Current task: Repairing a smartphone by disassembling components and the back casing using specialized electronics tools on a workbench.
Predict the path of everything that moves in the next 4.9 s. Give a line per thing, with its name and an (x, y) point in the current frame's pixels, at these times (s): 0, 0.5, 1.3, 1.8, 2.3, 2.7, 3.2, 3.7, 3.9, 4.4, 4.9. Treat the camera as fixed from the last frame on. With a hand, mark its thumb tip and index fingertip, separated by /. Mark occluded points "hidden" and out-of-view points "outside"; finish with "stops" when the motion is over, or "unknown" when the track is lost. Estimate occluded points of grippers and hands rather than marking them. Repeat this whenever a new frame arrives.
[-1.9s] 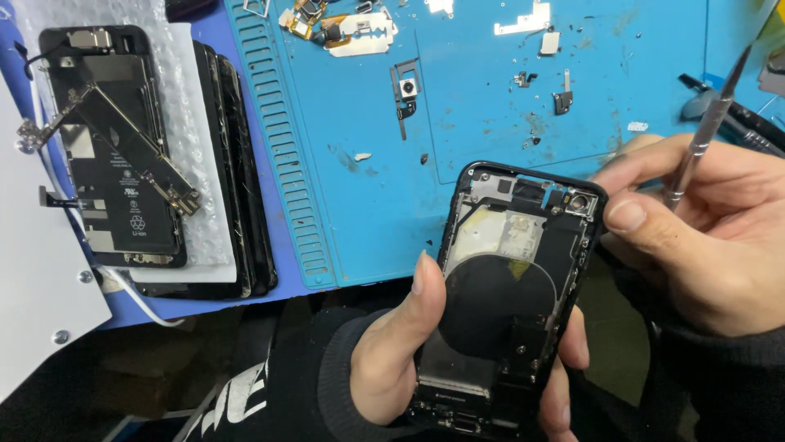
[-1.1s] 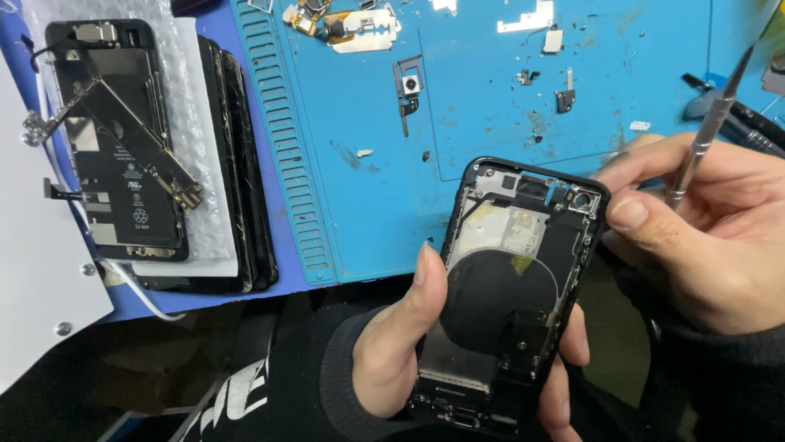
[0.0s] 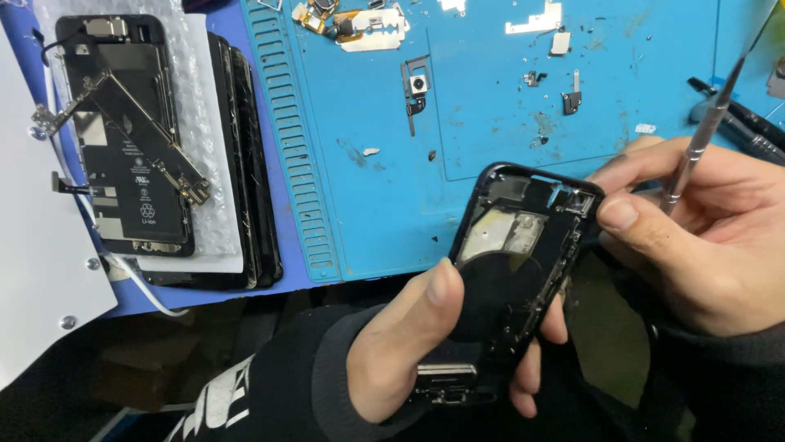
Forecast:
black phone back housing: (505, 285) (441, 256) (435, 236) (461, 248) (471, 249) (465, 247) (468, 236) (471, 231) (469, 239) (462, 253) (462, 267)
silver-handled pry blade: (700, 138) (727, 141) (708, 215) (683, 212) (680, 209) (680, 209) (674, 229) (666, 240) (673, 209) (687, 201) (713, 203)
left hand: (425, 265)/(526, 334) (480, 323)/(497, 203) (462, 288)/(474, 165) (510, 283)/(496, 182) (526, 282)/(492, 182) (521, 275)/(489, 180) (479, 244)/(490, 178) (455, 233)/(491, 180) (464, 240)/(492, 181) (488, 255)/(494, 192) (520, 313)/(481, 191)
right hand: (612, 203)/(606, 195) (656, 184)/(619, 180) (675, 205)/(698, 195) (664, 195)/(668, 199) (651, 198)/(650, 207) (668, 209)/(660, 208) (649, 209)/(635, 214) (648, 211)/(643, 215) (647, 188)/(623, 202) (648, 185)/(628, 202) (688, 193)/(650, 199)

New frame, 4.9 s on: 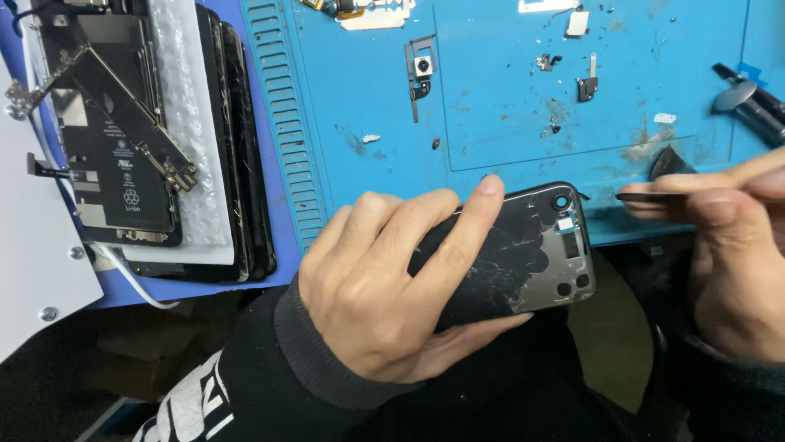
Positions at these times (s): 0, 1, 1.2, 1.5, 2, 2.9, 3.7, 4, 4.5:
black phone back housing: (472, 264) (451, 250) (449, 252) (451, 251) (448, 254) (450, 256) (444, 255) stops
silver-handled pry blade: (736, 201) (686, 225) (682, 228) (675, 250) (689, 210) (692, 234) (679, 255) (668, 285) (654, 310)
left hand: (533, 312)/(493, 185) (502, 279)/(489, 181) (505, 279)/(489, 183) (505, 285)/(489, 184) (505, 289)/(490, 187) (509, 302)/(476, 186) (505, 291)/(473, 183) (504, 285)/(473, 186) (500, 294)/(465, 182)
right hand: (709, 191)/(668, 197) (625, 195)/(628, 211) (616, 196)/(616, 208) (610, 209)/(628, 224) (623, 190)/(656, 189) (638, 198)/(628, 203) (616, 209)/(630, 222) (597, 220)/(606, 227) (611, 259)/(580, 229)

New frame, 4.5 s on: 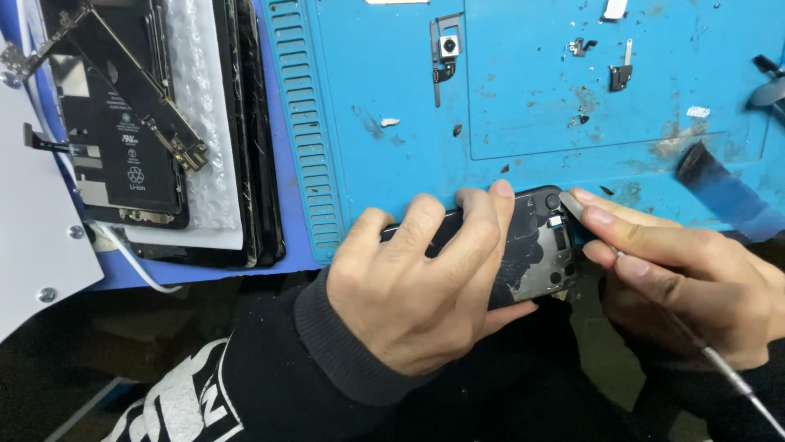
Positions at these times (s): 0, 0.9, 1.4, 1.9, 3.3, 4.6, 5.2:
black phone back housing: (469, 258) (470, 262) (469, 262) (469, 267) (483, 279) (478, 279) (477, 266)
silver-handled pry blade: (672, 314) (651, 325) (642, 333) (661, 331) hidden hidden hidden
left hand: (529, 296)/(498, 181) (523, 302)/(503, 190) (527, 302)/(497, 188) (527, 308)/(496, 191) (533, 317)/(518, 202) (533, 316)/(515, 201) (533, 307)/(521, 191)
right hand: (628, 261)/(597, 230) (614, 265)/(605, 237) (601, 268)/(607, 255) (627, 274)/(610, 242) unknown

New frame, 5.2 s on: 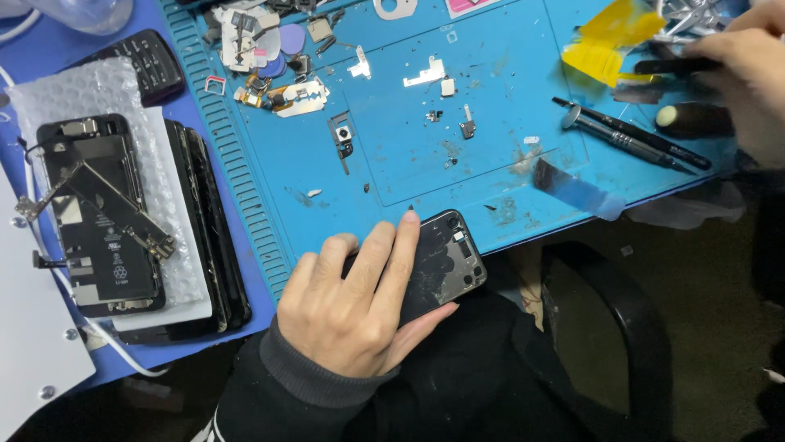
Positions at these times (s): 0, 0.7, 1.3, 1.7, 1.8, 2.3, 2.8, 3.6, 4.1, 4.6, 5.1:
black phone back housing: (392, 280) (407, 267) (422, 297) (421, 293) (422, 292) (414, 293) (407, 263) (405, 258) (406, 254) (404, 252) (409, 256)
black tweezers: hidden hidden (668, 268) (750, 284) (751, 282) (722, 275) (532, 221) (496, 215) (488, 210) (506, 219) (512, 239)
left hand: (446, 305)/(408, 218) (454, 296)/(410, 204) (475, 323)/(424, 230) (474, 326)/(420, 227) (475, 326)/(420, 227) (471, 327)/(420, 225) (455, 288)/(421, 204) (439, 276)/(419, 205) (442, 273)/(421, 203) (441, 273)/(415, 199) (450, 290)/(415, 202)

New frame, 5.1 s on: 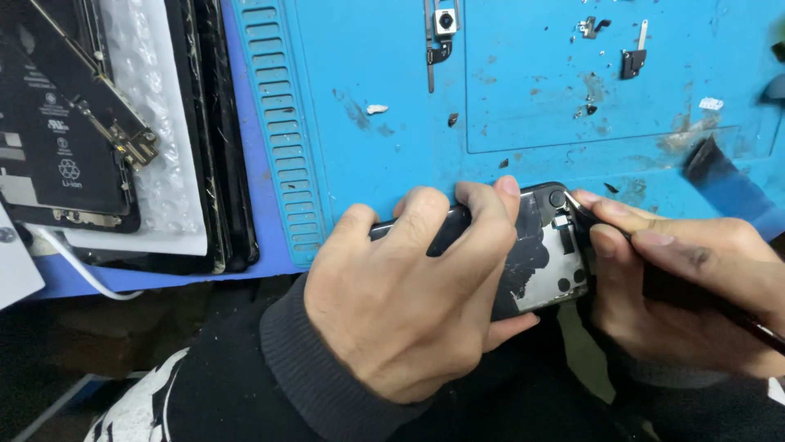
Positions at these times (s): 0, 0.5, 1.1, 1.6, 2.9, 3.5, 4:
black tweezers: (684, 285) (700, 265) (715, 237) (693, 243) (697, 233) stops
left hand: (522, 315)/(506, 180) (523, 310)/(509, 182) (520, 292)/(521, 181) (525, 272)/(529, 169) (521, 283)/(532, 172) stops
right hand: (607, 221)/(608, 253) (623, 217)/(628, 239) (674, 200)/(669, 203) (638, 228)/(626, 206) (637, 203)/(636, 202) (635, 196)/(632, 197) (639, 207)/(667, 207)

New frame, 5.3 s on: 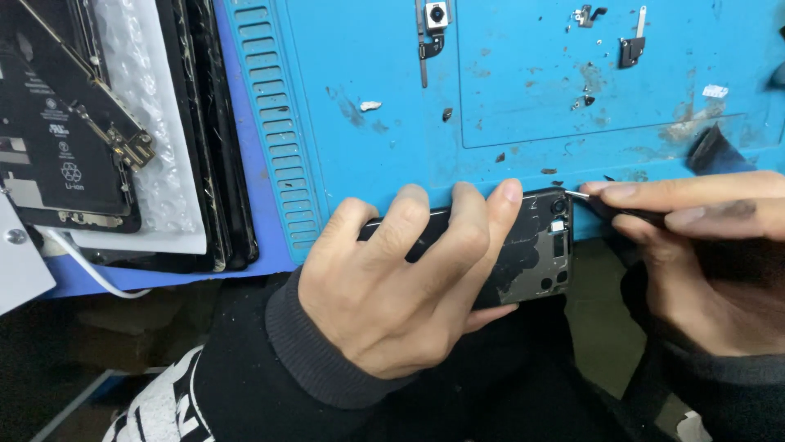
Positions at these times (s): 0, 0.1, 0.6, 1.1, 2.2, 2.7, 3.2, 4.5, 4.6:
black tweezers: (687, 227) (686, 226) (691, 208) (693, 208) (694, 230) (695, 244) (715, 239) (691, 286) (691, 285)
left hand: (516, 293)/(509, 179) (516, 296)/(508, 180) (477, 270)/(515, 186) (503, 311)/(509, 196) (474, 270)/(507, 201) (474, 270)/(507, 202) (508, 306)/(510, 194) (517, 310)/(513, 193) (524, 315)/(513, 193)
right hand: (628, 215)/(610, 196) (633, 207)/(613, 196) (618, 196)/(644, 196) (621, 199)/(650, 200) (613, 205)/(626, 214) (619, 210)/(639, 216) (650, 217)/(648, 212) (612, 222)/(620, 236) (611, 227)/(615, 238)

